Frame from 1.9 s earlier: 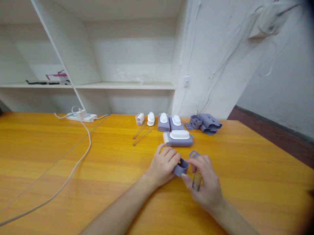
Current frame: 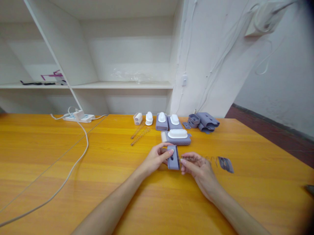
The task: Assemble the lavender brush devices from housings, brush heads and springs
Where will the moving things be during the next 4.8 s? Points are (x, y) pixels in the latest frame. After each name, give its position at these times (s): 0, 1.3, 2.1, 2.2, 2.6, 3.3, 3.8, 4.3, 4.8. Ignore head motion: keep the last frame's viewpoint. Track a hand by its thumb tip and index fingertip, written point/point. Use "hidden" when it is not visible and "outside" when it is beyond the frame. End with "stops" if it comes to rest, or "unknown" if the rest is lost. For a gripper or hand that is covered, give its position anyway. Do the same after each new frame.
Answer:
lavender housing with white brush head: (177, 137) (177, 137) (177, 137) (177, 137) (177, 137) (177, 137) (177, 137) (168, 143) (164, 143)
lavender end cap: (173, 157) (176, 157) (178, 162) (179, 162) (174, 155) (184, 154) (200, 150) (211, 152) (211, 151)
metal spring with lavender plate: (206, 161) (206, 156) (202, 162) (202, 160) (193, 147) (164, 145) (184, 138) (192, 146) (191, 145)
left hand: (174, 150)/(174, 147) (174, 150)/(176, 148) (180, 157)/(177, 151) (180, 157)/(177, 151) (171, 148)/(169, 148) (181, 164)/(176, 149) (174, 157)/(172, 139) (172, 153)/(159, 141) (168, 153)/(160, 135)
right hand: (183, 160)/(184, 158) (184, 157)/(184, 158) (178, 160)/(178, 161) (178, 160)/(178, 161) (183, 157)/(181, 152) (189, 154)/(185, 148) (208, 144)/(202, 143) (219, 144)/(211, 147) (219, 145)/(212, 149)

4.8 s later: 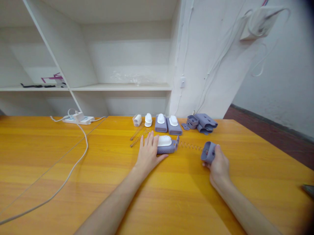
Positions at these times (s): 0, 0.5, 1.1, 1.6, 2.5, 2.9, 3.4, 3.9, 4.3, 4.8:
lavender housing with white brush head: (163, 144) (162, 145) (163, 144) (163, 146) (168, 150) (168, 152) (170, 153) (172, 157) stops
lavender end cap: (209, 152) (208, 152) (208, 152) (214, 151) (198, 155) (191, 159) (200, 155) (195, 158) (193, 159) (196, 158)
metal spring with lavender plate: (190, 146) (191, 145) (191, 147) (195, 147) (189, 154) (184, 157) (190, 156) hidden hidden hidden
left hand: (167, 154)/(159, 136) (166, 156)/(159, 139) (166, 156)/(156, 137) (167, 158)/(158, 136) (170, 162)/(164, 144) (174, 162)/(164, 145) (175, 168)/(166, 144) (176, 172)/(169, 146) stops
right hand: (217, 146)/(210, 150) (215, 144)/(210, 151) (214, 144)/(210, 152) (223, 144)/(220, 140) (197, 147)/(196, 143) (189, 151)/(190, 148) (196, 147)/(198, 144) (194, 149)/(192, 145) (193, 151)/(191, 147) (196, 149)/(194, 145)

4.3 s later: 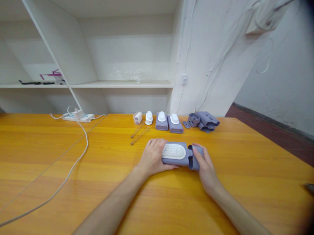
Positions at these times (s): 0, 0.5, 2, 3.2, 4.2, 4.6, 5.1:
lavender housing with white brush head: (173, 153) (174, 155) (177, 157) (180, 159) (173, 149) (171, 148) (171, 148)
lavender end cap: (195, 157) (198, 157) (197, 158) (196, 159) (187, 148) (184, 146) (186, 151)
left hand: (178, 168)/(169, 142) (179, 170)/(170, 142) (178, 169)/(174, 145) (182, 174)/(175, 148) (176, 161)/(170, 139) (174, 160)/(167, 139) (168, 148)/(158, 136)
right hand: (195, 149)/(193, 145) (198, 148)/(196, 143) (190, 151)/(193, 147) (190, 149)/(190, 149) (190, 150)/(191, 145) (183, 157)/(182, 144) (181, 160)/(181, 148)

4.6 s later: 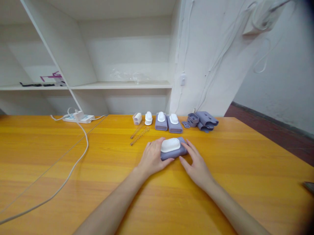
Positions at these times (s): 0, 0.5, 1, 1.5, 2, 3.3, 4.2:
lavender housing with white brush head: (170, 148) (169, 149) (168, 146) (166, 144) (164, 143) (179, 152) (194, 141)
lavender end cap: (183, 146) (185, 151) (174, 158) (170, 156) (165, 155) (178, 166) hidden
left hand: (173, 159)/(166, 139) (167, 148)/(158, 136) (174, 160)/(162, 133) (169, 166)/(163, 134) (172, 163)/(163, 134) (178, 170)/(176, 145) (179, 164)/(176, 145)
right hand: (182, 156)/(181, 143) (179, 159)/(180, 148) (177, 169)/(174, 149) (178, 163)/(178, 146) (177, 166)/(176, 146) (174, 166)/(176, 147) (198, 152)/(198, 141)

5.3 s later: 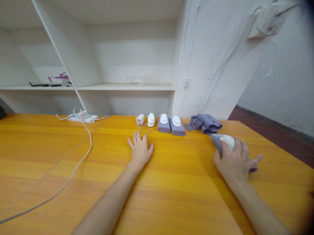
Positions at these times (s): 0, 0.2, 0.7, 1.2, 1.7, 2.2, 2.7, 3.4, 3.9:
lavender end cap: (251, 168) (244, 165) stops
lavender housing with keyhole slots: (211, 121) (211, 121) (211, 121) (209, 121) (210, 122) (186, 120) (173, 147) (171, 152) (171, 152)
left hand: (152, 143)/(147, 137) (155, 145)/(151, 138) (156, 146)/(154, 140) (157, 145)/(153, 140) (156, 145)/(153, 140) (156, 145)/(151, 137) (149, 142)/(149, 135) (143, 127)/(137, 122) (144, 121)/(140, 117)
right hand: (220, 150)/(220, 142) (200, 153)/(199, 143) (198, 144)/(198, 137) (214, 124)/(213, 122) (227, 124)/(219, 117) (206, 129)/(201, 124) (193, 147)/(187, 145) (194, 145)/(190, 144) (192, 144)/(188, 143)

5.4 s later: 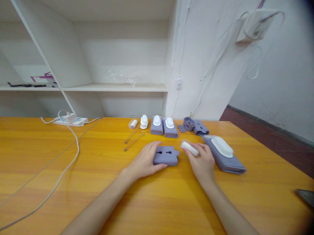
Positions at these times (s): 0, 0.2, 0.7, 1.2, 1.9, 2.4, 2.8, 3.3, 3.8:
lavender housing with keyhole slots: (165, 156) (161, 151) (158, 147) (157, 145) (158, 146) (161, 149) (160, 149) (163, 153) (164, 154)
small white roller head: (189, 149) (188, 151) (180, 151) (180, 150) (180, 150) (179, 152) (180, 152) stops
left hand: (166, 166)/(163, 143) (161, 162)/(158, 144) (155, 154)/(157, 145) (154, 153)/(151, 144) (154, 154)/(150, 139) (161, 162)/(157, 149) (163, 163)/(158, 152) (164, 174)/(165, 157) (167, 176)/(169, 156)
right hand: (187, 148)/(190, 143) (185, 150)/(189, 147) (179, 153)/(179, 143) (181, 153)/(180, 143) (180, 153)/(180, 143) (182, 157)/(176, 146) (182, 156)/(176, 146) (180, 154)/(180, 145) (179, 153)/(178, 147)

